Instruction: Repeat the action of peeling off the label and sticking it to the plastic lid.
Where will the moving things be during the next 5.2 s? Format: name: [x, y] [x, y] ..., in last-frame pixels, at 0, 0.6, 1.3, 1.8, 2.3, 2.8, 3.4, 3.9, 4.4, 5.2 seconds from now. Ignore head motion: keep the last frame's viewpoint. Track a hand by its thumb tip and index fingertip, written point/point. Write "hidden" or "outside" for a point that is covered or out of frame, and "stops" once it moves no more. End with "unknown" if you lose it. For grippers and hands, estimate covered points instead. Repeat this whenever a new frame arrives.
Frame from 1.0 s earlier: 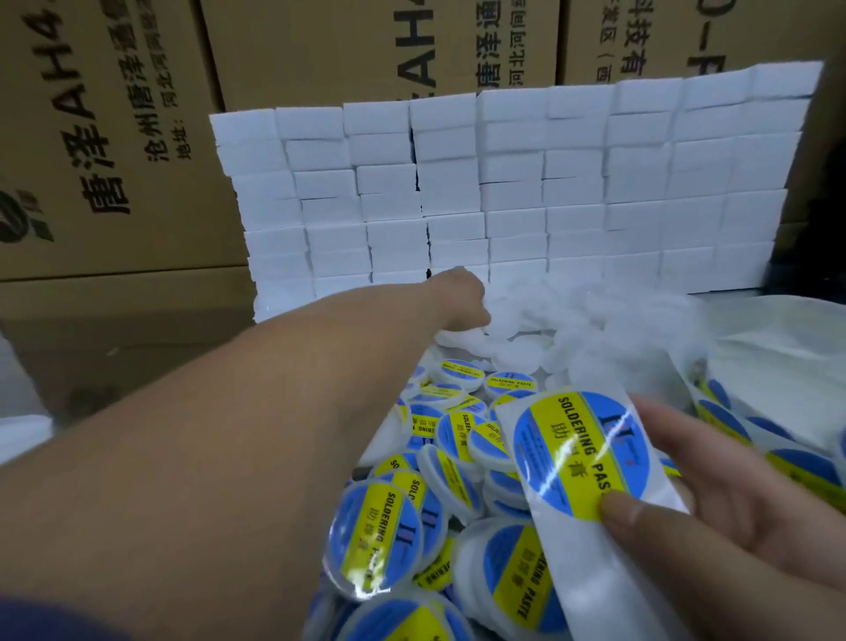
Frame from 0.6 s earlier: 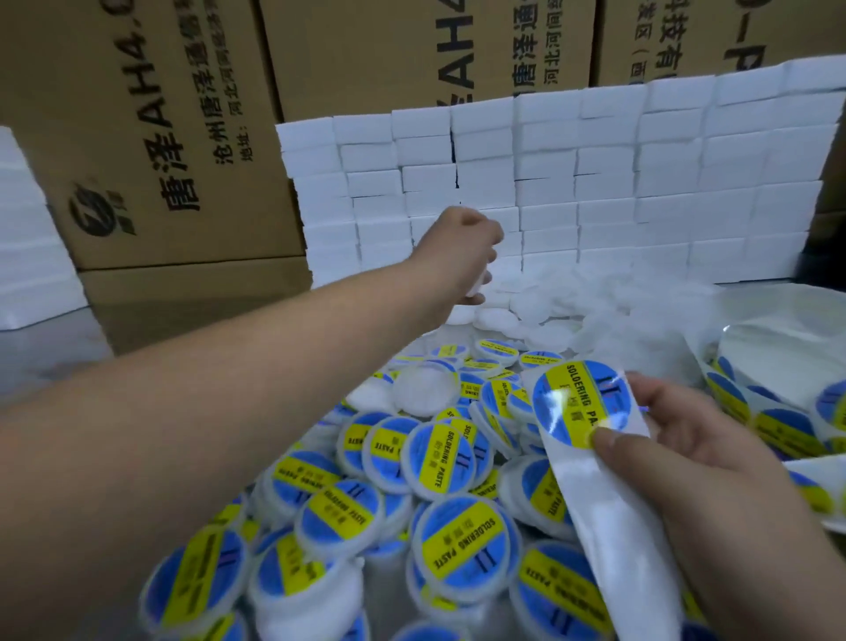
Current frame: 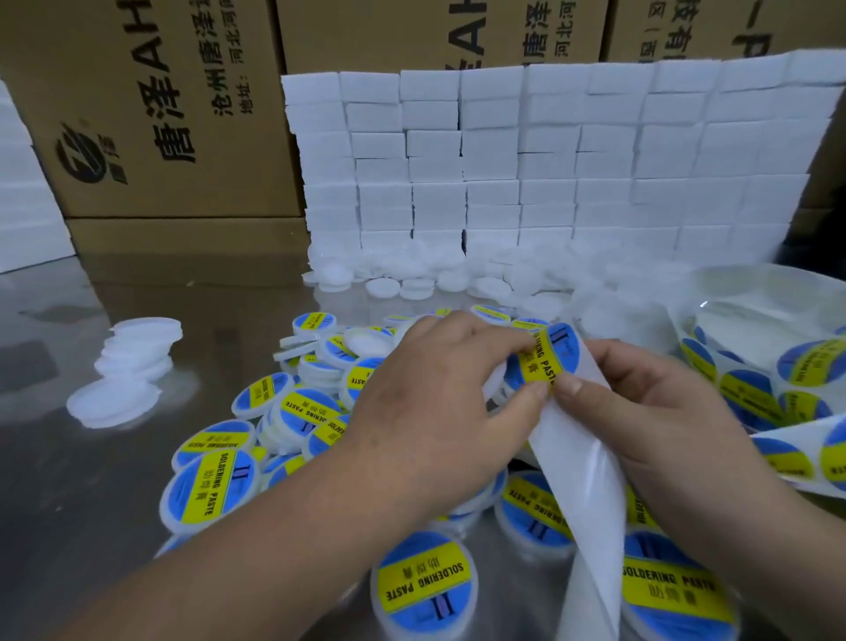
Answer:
white round plastic lid: [494, 381] [477, 386] [436, 344] [444, 346] [455, 344] [467, 354] [478, 364] [468, 349] [533, 415] [438, 358]
blue and yellow round label: [543, 358] [522, 379] [532, 347] [570, 334] [510, 376] [500, 374] [495, 377] [472, 352] [536, 415] [441, 357]
white label backing strip: [583, 478] [573, 484] [594, 489] [609, 485] [587, 503] [582, 507] [582, 513] [572, 504] [576, 541] [570, 503]
left hand: [555, 384]/[547, 333] [564, 396]/[548, 363] [524, 341]/[461, 336] [455, 359]/[459, 327] [456, 331]/[488, 290] [510, 353]/[524, 315] [527, 370]/[546, 329] [499, 314]/[503, 287] [551, 363]/[558, 368] [433, 302]/[420, 326]
right hand: [552, 385]/[516, 356] [551, 399]/[506, 391] [587, 399]/[537, 394] [582, 340]/[574, 361] [546, 407]/[513, 400] [533, 426]/[502, 401] [532, 430]/[506, 406] [561, 399]/[509, 391] [554, 387]/[548, 431] [550, 380]/[534, 405]

